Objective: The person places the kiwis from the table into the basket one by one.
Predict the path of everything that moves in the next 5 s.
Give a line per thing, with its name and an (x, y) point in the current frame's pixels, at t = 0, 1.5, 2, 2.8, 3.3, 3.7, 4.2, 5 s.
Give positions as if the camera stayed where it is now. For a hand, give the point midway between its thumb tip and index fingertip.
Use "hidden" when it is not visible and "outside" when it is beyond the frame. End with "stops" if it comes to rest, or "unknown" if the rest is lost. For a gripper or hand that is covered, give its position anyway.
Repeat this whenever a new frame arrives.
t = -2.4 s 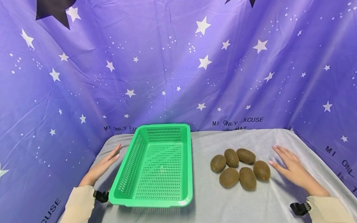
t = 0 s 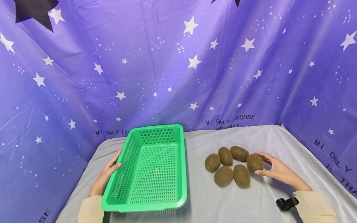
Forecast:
brown kiwi: (255, 164) (232, 156) (221, 155) (198, 155) (183, 157) (176, 159) (175, 160) (172, 180)
right hand: (258, 164) (235, 156) (223, 154) (201, 154) (185, 155) (176, 158) (175, 161) (185, 160)

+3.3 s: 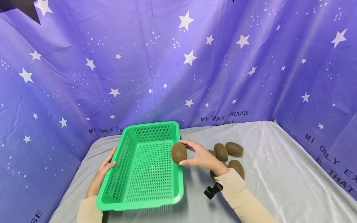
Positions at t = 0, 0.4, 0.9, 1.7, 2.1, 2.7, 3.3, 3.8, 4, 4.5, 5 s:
brown kiwi: (179, 154) (172, 157) (172, 158) (168, 177) stops
right hand: (181, 152) (173, 156) (172, 158) (181, 157) (204, 157) (225, 162) (239, 165) (242, 170) stops

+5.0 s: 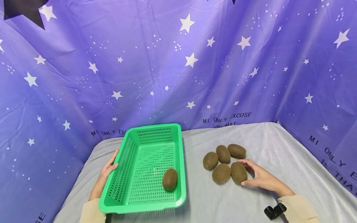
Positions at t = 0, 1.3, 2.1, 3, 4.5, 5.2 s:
brown kiwi: (239, 173) (233, 169) (205, 161) (173, 162) (172, 169) (172, 169)
right hand: (243, 173) (236, 168) (208, 160) (175, 161) (194, 159) (212, 164)

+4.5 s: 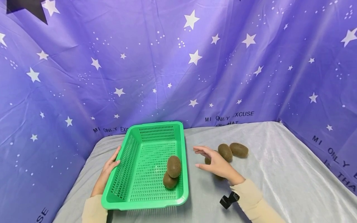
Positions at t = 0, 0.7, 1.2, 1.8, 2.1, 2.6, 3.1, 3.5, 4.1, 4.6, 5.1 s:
brown kiwi: (220, 177) (220, 177) (220, 177) (223, 171) (223, 171) (223, 171) (217, 164) (207, 159) (186, 161) (177, 169) (169, 191)
right hand: (196, 157) (214, 163) (222, 166) (221, 171) (221, 171) (221, 171) (216, 164) (206, 158) (185, 160) (175, 170) (176, 170)

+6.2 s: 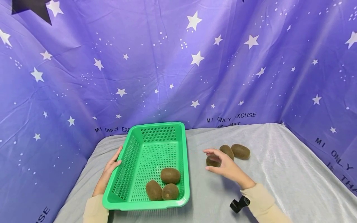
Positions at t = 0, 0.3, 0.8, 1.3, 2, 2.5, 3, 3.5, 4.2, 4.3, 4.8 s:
brown kiwi: (240, 151) (240, 151) (240, 151) (240, 151) (241, 150) (241, 150) (240, 148) (236, 147) (222, 147) (220, 147) (206, 149)
right hand: (207, 161) (216, 157) (227, 152) (240, 147) (243, 150) (244, 150) (243, 148) (239, 147) (224, 147) (222, 147) (208, 149)

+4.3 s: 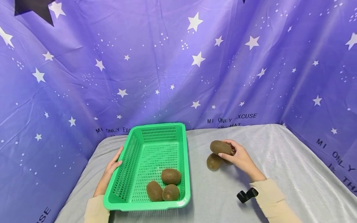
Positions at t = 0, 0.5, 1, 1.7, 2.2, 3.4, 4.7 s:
brown kiwi: (221, 148) (207, 150) (190, 154) (180, 160) (146, 165) stops
right hand: (223, 148) (208, 150) (192, 155) (181, 160) (189, 159) (226, 146) (228, 153)

